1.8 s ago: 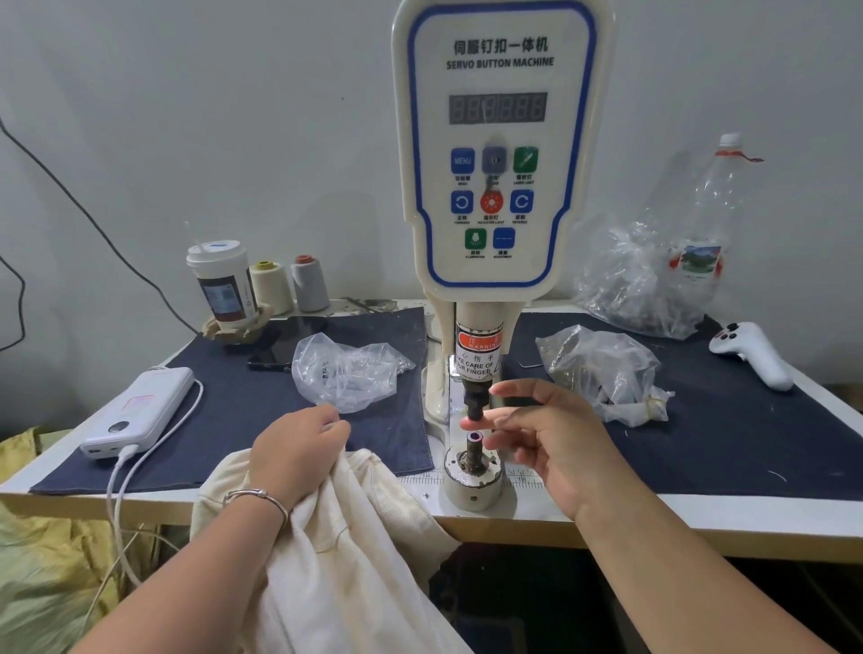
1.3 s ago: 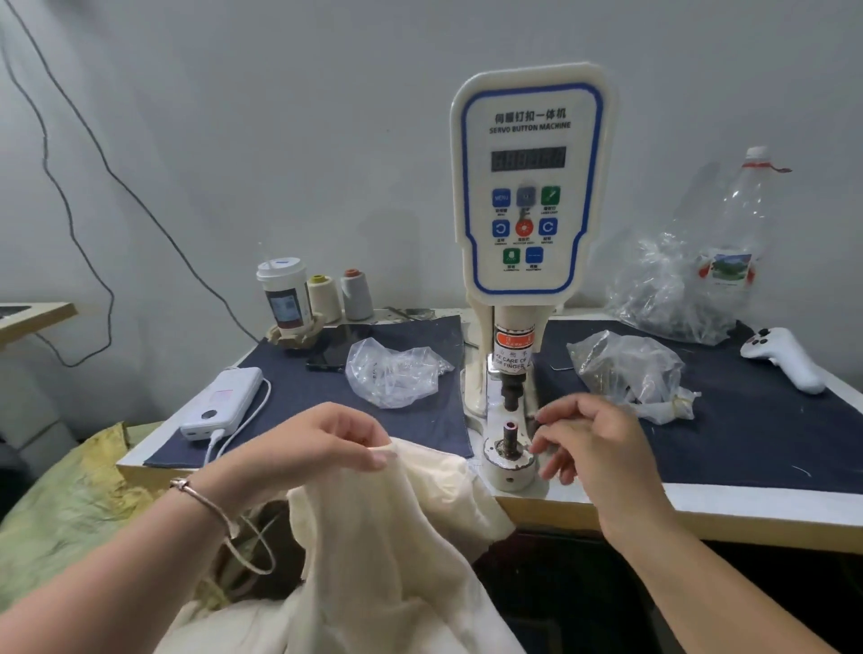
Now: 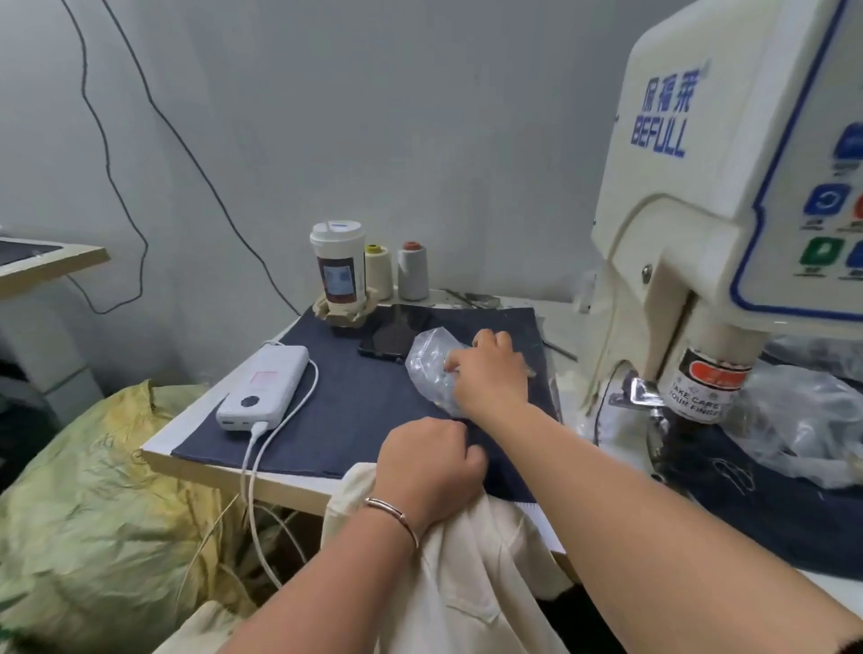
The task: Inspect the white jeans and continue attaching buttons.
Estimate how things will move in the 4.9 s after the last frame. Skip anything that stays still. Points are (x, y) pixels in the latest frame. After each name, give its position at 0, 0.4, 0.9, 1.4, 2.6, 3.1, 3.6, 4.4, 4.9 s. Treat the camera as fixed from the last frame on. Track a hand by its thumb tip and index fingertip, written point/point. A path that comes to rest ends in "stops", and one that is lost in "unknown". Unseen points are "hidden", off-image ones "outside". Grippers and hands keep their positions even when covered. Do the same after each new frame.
white jeans: (458, 587) (459, 581) (449, 574) (454, 573) (452, 568) (457, 570) (484, 574) (477, 585) (492, 597)
left hand: (466, 436)/(451, 448) (468, 436)/(445, 455) (467, 435)/(443, 455) (468, 434)/(444, 455) (466, 435)/(447, 454) (465, 444)/(442, 457) (468, 444)/(459, 460) (465, 442)/(457, 462) (480, 454)/(464, 465)
right hand: (460, 370)/(444, 365) (460, 365)/(457, 357) (449, 360)/(450, 347) (447, 357)/(449, 349) (453, 353)/(454, 359) (549, 508)/(563, 510) (765, 507)/(765, 499) (750, 505)/(755, 499) (691, 472)/(700, 476)

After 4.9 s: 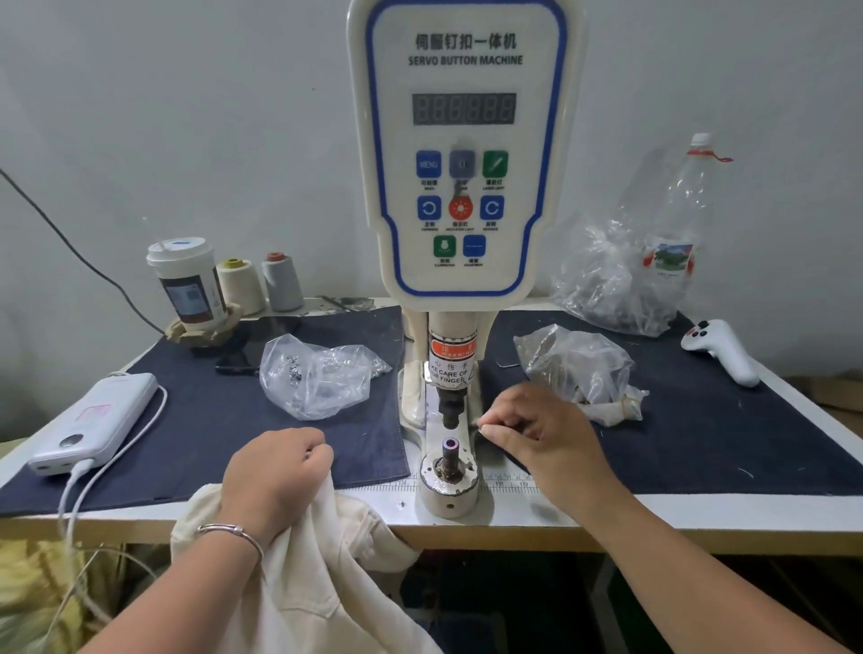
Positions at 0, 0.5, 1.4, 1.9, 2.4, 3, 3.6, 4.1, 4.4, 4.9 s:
white jeans: (324, 580) (329, 583) (317, 569) (297, 595) outside (467, 594) (454, 559) (448, 564) stops
small metal button tack: (476, 425) (450, 435) (453, 435) hidden hidden hidden hidden hidden hidden hidden
left hand: (311, 450)/(298, 464) (309, 451)/(297, 464) (309, 451)/(296, 463) (299, 471)/(283, 482) (389, 596)/(405, 588) (433, 470)/(397, 509) (401, 447)/(385, 469) (397, 454)/(390, 474) stops
right hand: (481, 432)/(484, 434) (449, 438)/(451, 437) (452, 438)/(453, 435) (482, 466)/(497, 492) (413, 643)/(412, 615) (504, 462)/(506, 474) (492, 447)/(494, 455) (494, 460)/(497, 464) stops

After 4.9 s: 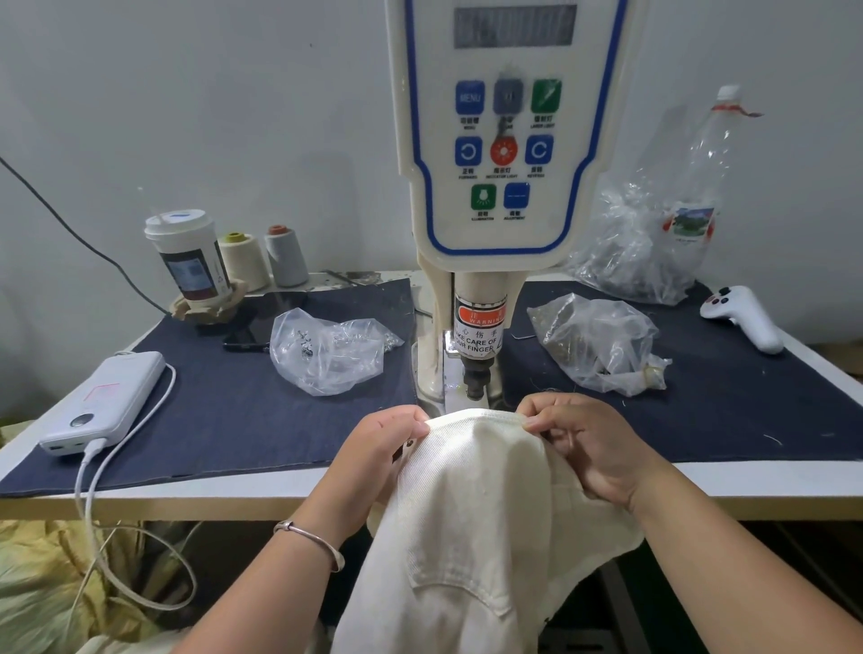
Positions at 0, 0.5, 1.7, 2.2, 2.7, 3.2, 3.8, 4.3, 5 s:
white jeans: (475, 537) (473, 540) outside outside outside (364, 542) (378, 508) (299, 509) (372, 516)
small metal button cap: hidden (474, 413) (371, 544) hidden hidden hidden hidden hidden hidden
left hand: (425, 427)/(416, 450) (425, 429)/(417, 449) (342, 648)/(316, 610) (387, 605)/(376, 608) (368, 516)/(296, 557) (312, 438)/(292, 437) (322, 432)/(300, 441) (229, 462)/(174, 500) (355, 436)/(332, 438)
right hand: (523, 432)/(527, 434) (523, 431)/(528, 434) (582, 621)/(564, 542) (442, 421)/(414, 431) (416, 455)/(396, 443) (636, 373)/(617, 380) (585, 366)/(593, 379) (598, 363)/(598, 367) (602, 357)/(601, 362)

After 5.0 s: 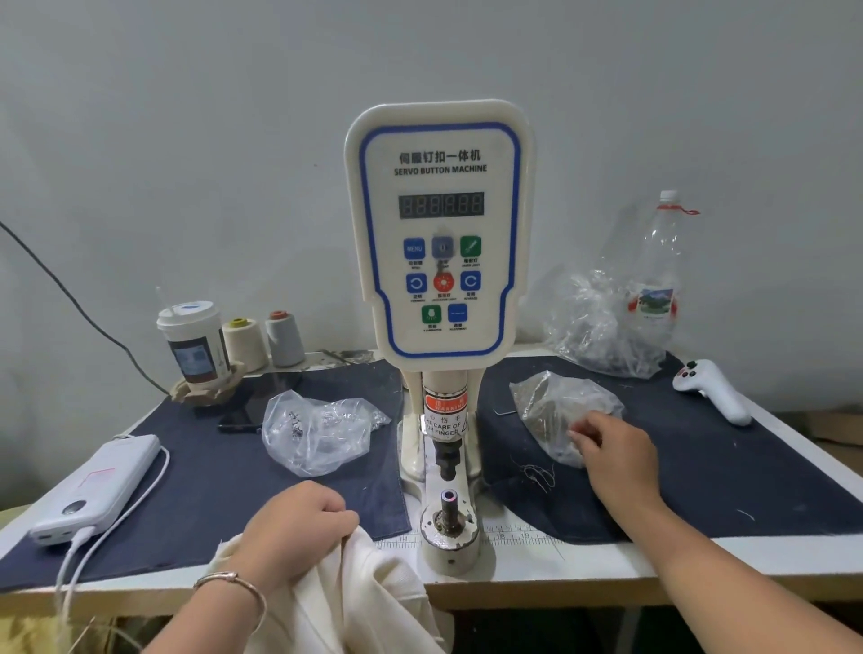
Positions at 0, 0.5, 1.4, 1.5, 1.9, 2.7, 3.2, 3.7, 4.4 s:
white jeans: (351, 607) (363, 629) (353, 635) (351, 635) (351, 635) (352, 637) (351, 637) (352, 640) (344, 638)
right hand: (575, 433)/(574, 438) (501, 487)/(498, 481) (448, 491)/(450, 472) (451, 491)/(453, 473) (460, 494)/(460, 477) (462, 495)/(468, 480) (464, 497)/(467, 480) (463, 500)/(469, 485) (478, 498)/(467, 483)

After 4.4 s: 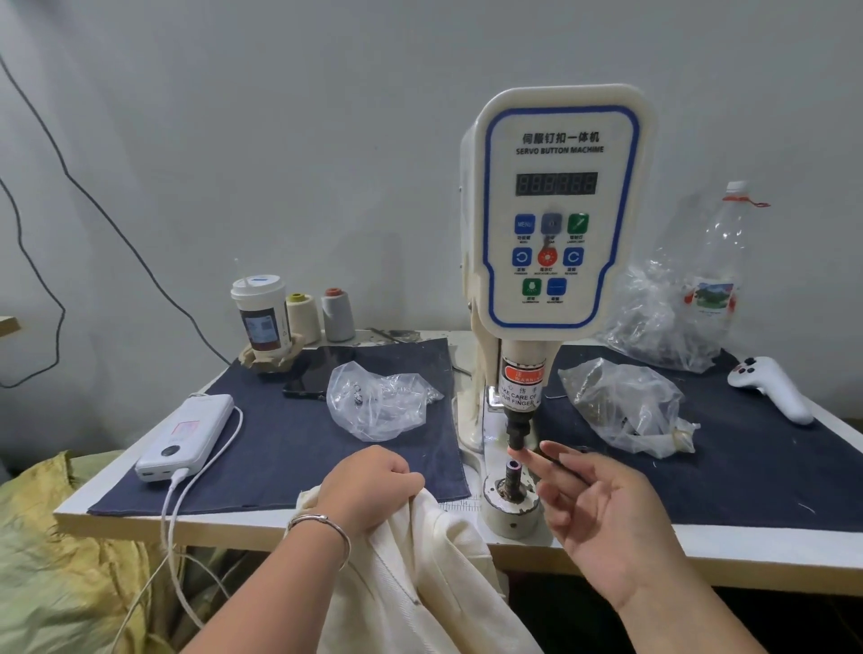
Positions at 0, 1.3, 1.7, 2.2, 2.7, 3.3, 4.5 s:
white jeans: (411, 583) (383, 577) (378, 580) (380, 581) (394, 593) (423, 601) (419, 606)
small metal button tack: hidden hidden hidden hidden (354, 395) (607, 468) (564, 449)
left hand: (403, 483)/(381, 486) (411, 469)/(385, 486) (409, 471)/(383, 483) (411, 468)/(387, 481) (411, 466)/(401, 476) (405, 483)/(378, 484) (407, 482)/(387, 490)
right hand: (547, 465)/(534, 452) (373, 396)/(371, 385) (370, 389)/(368, 382) (371, 386)/(373, 377) (362, 388)/(363, 399) (604, 467)/(608, 485) (562, 452)/(564, 459)

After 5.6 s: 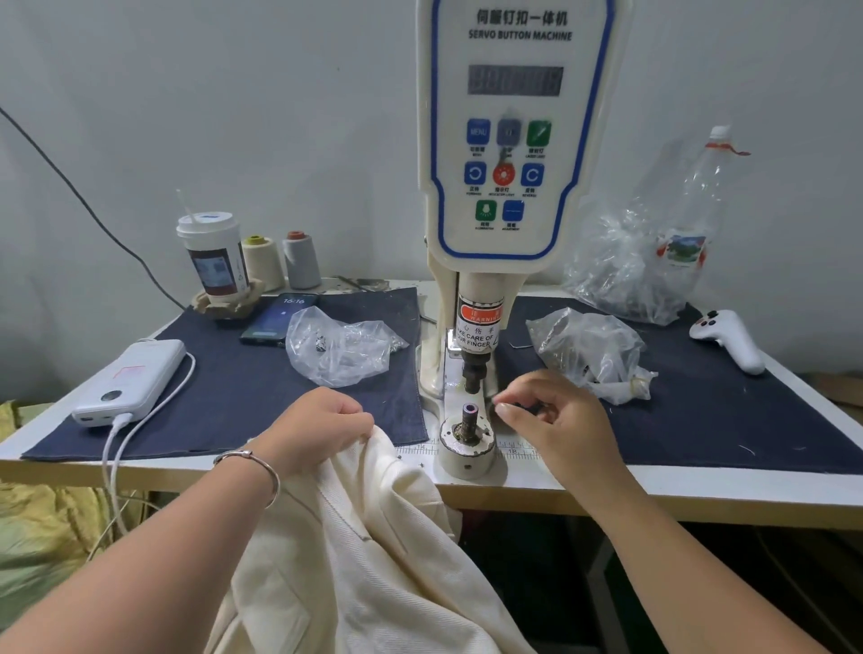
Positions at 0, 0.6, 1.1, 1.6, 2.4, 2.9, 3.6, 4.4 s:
white jeans: (364, 560) (380, 615) (472, 574) (472, 511) (466, 512) (468, 513) (466, 517) (466, 506)
left hand: (367, 427)/(338, 428) (404, 464)/(412, 506) (444, 451)/(414, 490) (439, 401)/(433, 424) (437, 413)/(434, 427) (437, 413)/(431, 433) stops
right hand: (498, 405)/(495, 408) (440, 530)/(445, 519) (532, 453)/(530, 471) (502, 409)/(507, 423) (505, 417)/(506, 427) stops

